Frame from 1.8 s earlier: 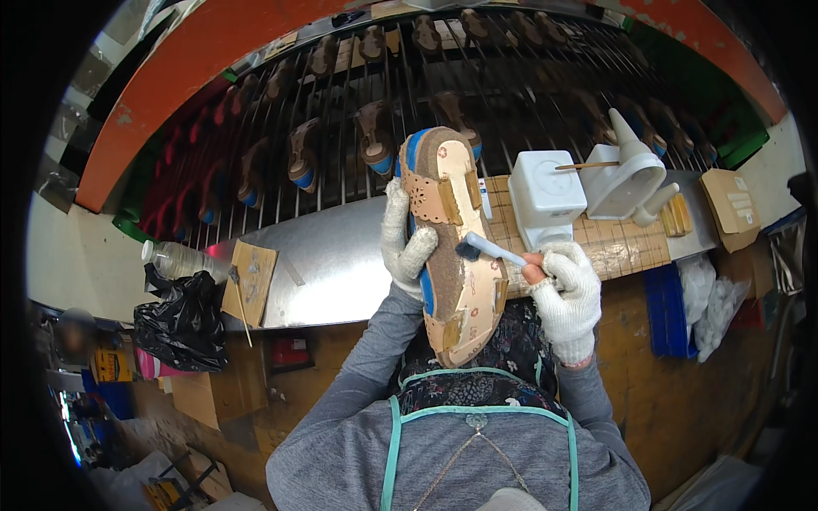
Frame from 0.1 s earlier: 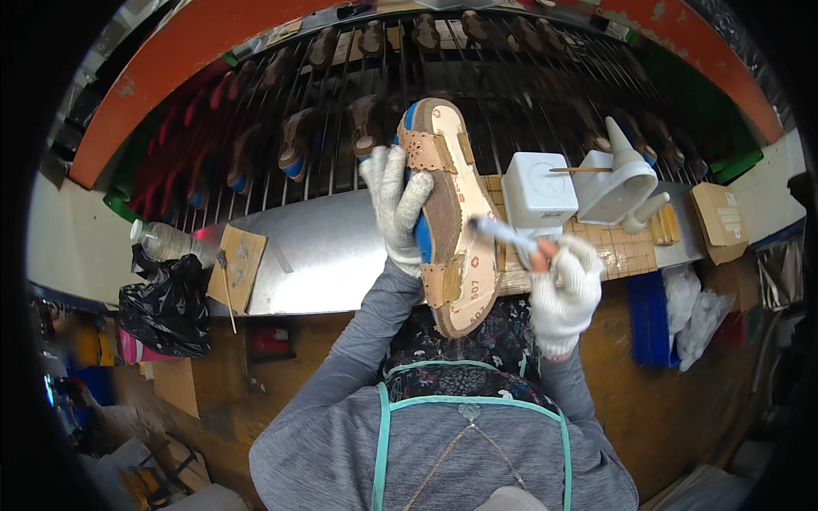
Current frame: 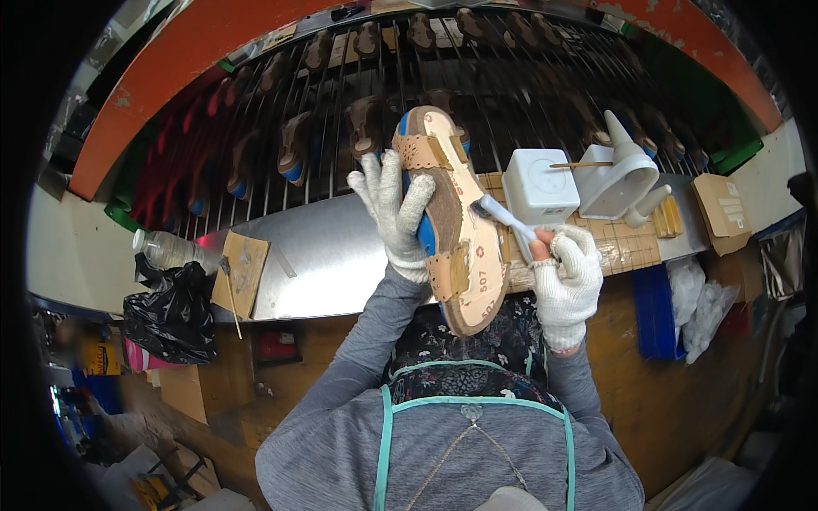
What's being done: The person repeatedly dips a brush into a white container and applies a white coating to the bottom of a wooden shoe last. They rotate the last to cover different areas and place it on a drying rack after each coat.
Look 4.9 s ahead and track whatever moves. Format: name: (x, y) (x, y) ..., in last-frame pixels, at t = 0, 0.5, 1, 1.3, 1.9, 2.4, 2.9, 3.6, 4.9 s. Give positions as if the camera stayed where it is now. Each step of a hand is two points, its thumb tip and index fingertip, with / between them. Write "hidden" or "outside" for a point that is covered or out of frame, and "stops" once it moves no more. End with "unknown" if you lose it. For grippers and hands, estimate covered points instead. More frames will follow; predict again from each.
toothbrush-style glue brush: (509, 220) (490, 270) (489, 236) (488, 273) (486, 264) (477, 305) (485, 283) (474, 305) (566, 264)
tan sandal on blue last: (450, 220) (444, 228) (445, 227) (439, 222) (436, 217) (431, 217) (435, 222) (438, 240) (406, 252)
left hand: (454, 204)/(430, 181) (453, 219)/(427, 188) (456, 221)/(429, 189) (446, 212)/(419, 180) (443, 205)/(417, 174) (440, 211)/(393, 165) (428, 212)/(411, 164) (460, 232)/(443, 177) (348, 231)/(400, 205)
right hand: (532, 246)/(539, 236) (513, 294)/(517, 288) (514, 261)/(523, 254) (512, 291)/(519, 281) (517, 285)/(525, 276) (506, 307)/(517, 296) (515, 297)/(527, 281) (504, 306)/(513, 287) (583, 277)/(582, 282)

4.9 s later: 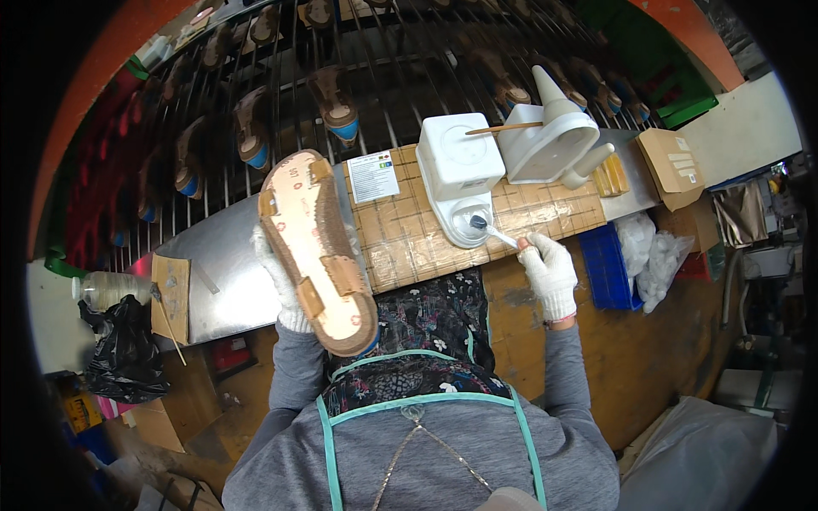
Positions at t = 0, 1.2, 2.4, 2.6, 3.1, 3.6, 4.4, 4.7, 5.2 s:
toothbrush-style glue brush: (498, 235) (389, 202) (403, 208) (404, 227) (407, 251) (413, 279) (396, 289) (388, 308) (403, 307)
tan sandal on blue last: (317, 250) (373, 259) (376, 254) (372, 250) (370, 228) (362, 220) (321, 227) (320, 223) (345, 223)
left hand: (253, 239)/(305, 199) (335, 253)/(362, 221) (337, 219)/(376, 212) (323, 212)/(368, 197) (320, 178)/(363, 168) (310, 169)/(358, 160) (270, 207)/(306, 181) (266, 200)/(305, 175) (284, 173)/(331, 160)
right hand: (518, 249)/(518, 253) (426, 228)/(434, 217) (443, 225)/(449, 217) (439, 244)/(448, 236) (437, 262)/(445, 254) (441, 287)/(451, 282) (425, 303)/(433, 293) (420, 308)/(431, 303) (434, 303)/(439, 290)

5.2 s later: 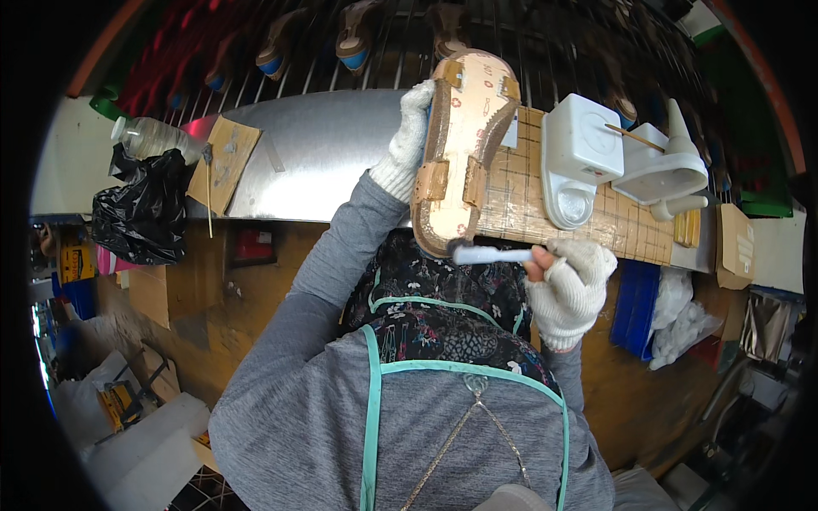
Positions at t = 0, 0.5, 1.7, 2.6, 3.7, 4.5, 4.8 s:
toothbrush-style glue brush: (492, 255) (487, 247) (484, 260) (469, 259) (547, 220) (546, 223) (624, 205)
tan sandal on blue last: (460, 151) (490, 169) (472, 150) (455, 137) (466, 100) (521, 60) (520, 51)
left hand: (422, 75)/(467, 87) (465, 93)/(501, 108) (418, 80)/(474, 88) (413, 72)/(458, 79) (449, 81)/(492, 92) (495, 67)/(523, 88) (474, 56)/(521, 89)
right hand: (522, 265)/(537, 253) (520, 263)/(531, 252) (514, 276)/(529, 273) (507, 271)/(521, 265) (547, 233)/(512, 227) (540, 236)/(523, 229) (623, 226)/(594, 249)

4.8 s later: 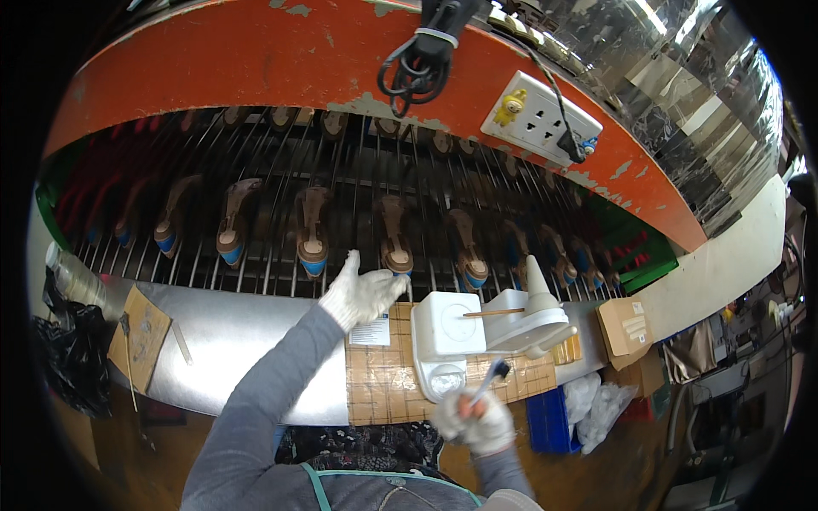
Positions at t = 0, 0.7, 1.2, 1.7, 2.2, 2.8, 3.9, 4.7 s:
toothbrush-style glue brush: (486, 382) hidden hidden (423, 310) (472, 389) (460, 383) (391, 376) (383, 397)
tan sandal on blue last: (469, 250) (472, 251) (480, 246) (348, 384) (254, 422) (236, 392) (355, 401) (345, 392)
left hand: (350, 250)/(393, 274) (349, 266)/(388, 280) (353, 266)/(391, 282) (336, 396)/(372, 358) (316, 441)/(248, 350) (274, 380)/(257, 361) (329, 383)/(314, 323) (320, 376)/(302, 313)
right hand: (485, 402)/(467, 421) (466, 271)/(482, 262) (470, 224)/(485, 233) (412, 397)/(434, 361) (485, 405)/(488, 403) (476, 395)/(480, 397) (409, 400)/(412, 390) (416, 396)/(417, 383)

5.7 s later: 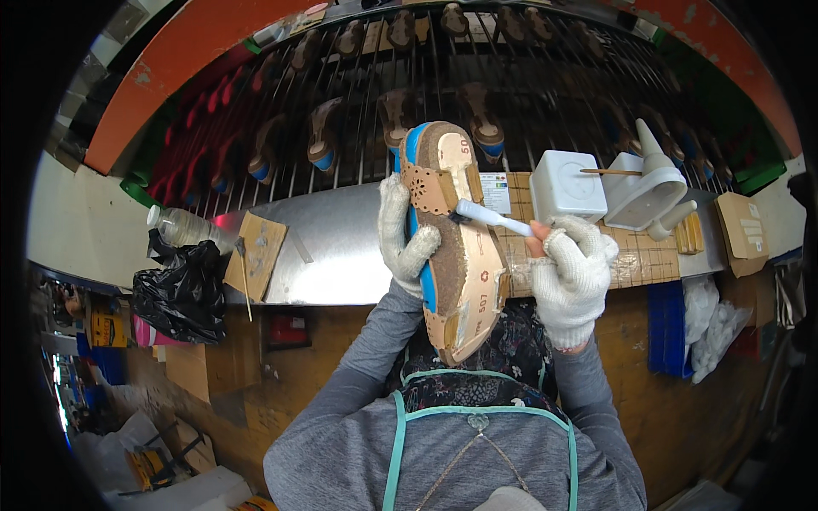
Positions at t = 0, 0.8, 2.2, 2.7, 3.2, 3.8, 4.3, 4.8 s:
toothbrush-style glue brush: (493, 218) (494, 287) (492, 237) (498, 275) (486, 304) (494, 293) (491, 291) (482, 304)
tan sandal on blue last: (452, 240) (457, 235) (447, 222) (455, 216) (449, 211) (454, 214) (450, 227) (451, 238)
left hand: (440, 233)/(397, 179) (454, 223)/(432, 205) (458, 210)/(424, 180) (460, 201)/(430, 172) (452, 199)/(416, 168) (453, 212)/(429, 162) (454, 225)/(448, 167) (443, 230)/(454, 180)
right hand: (537, 257)/(534, 230) (516, 303)/(525, 287) (517, 264)/(524, 253) (524, 299)/(532, 289) (516, 316)/(524, 306) (524, 314)/(535, 299) (521, 311)/(532, 297) (517, 310)/(526, 298)

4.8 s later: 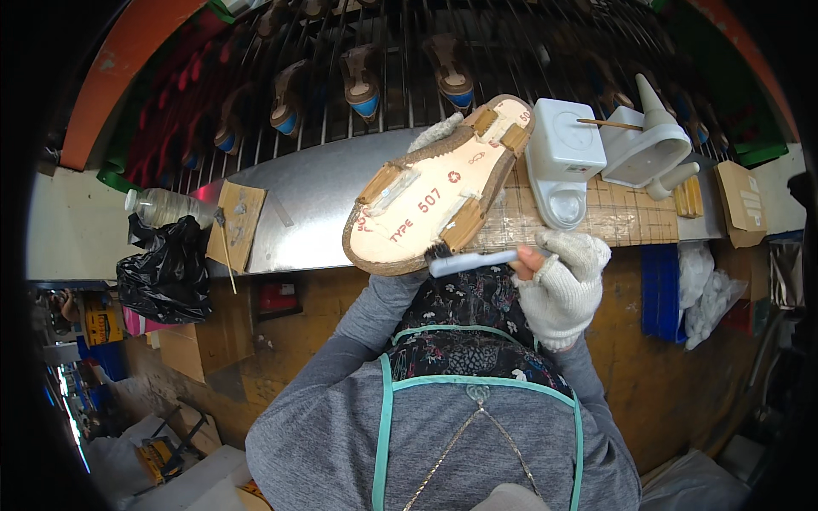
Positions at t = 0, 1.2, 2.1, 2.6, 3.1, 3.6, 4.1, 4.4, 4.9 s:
toothbrush-style glue brush: (473, 261) (572, 225) (503, 174) (522, 187) (508, 186) (506, 219) (504, 239) (504, 258) (492, 245)
tan sandal on blue last: (437, 189) (412, 204) (473, 221) (475, 213) (479, 223) (475, 216) (471, 191) (468, 188) (431, 179)
left hand: (427, 181)/(439, 128) (349, 183)/(403, 157) (451, 222)/(464, 189) (441, 176)/(476, 175) (450, 190)/(479, 185) (442, 175)/(471, 168) (437, 145)/(468, 141) (432, 134)/(465, 133) (388, 140)/(425, 128)
right hand: (511, 267)/(522, 254) (590, 241)/(591, 243) (532, 205)/(543, 196) (546, 215)/(553, 206) (538, 215)/(552, 210) (533, 240)/(545, 234) (532, 255)/(543, 249) (532, 266)/(546, 263) (518, 261)/(526, 252)

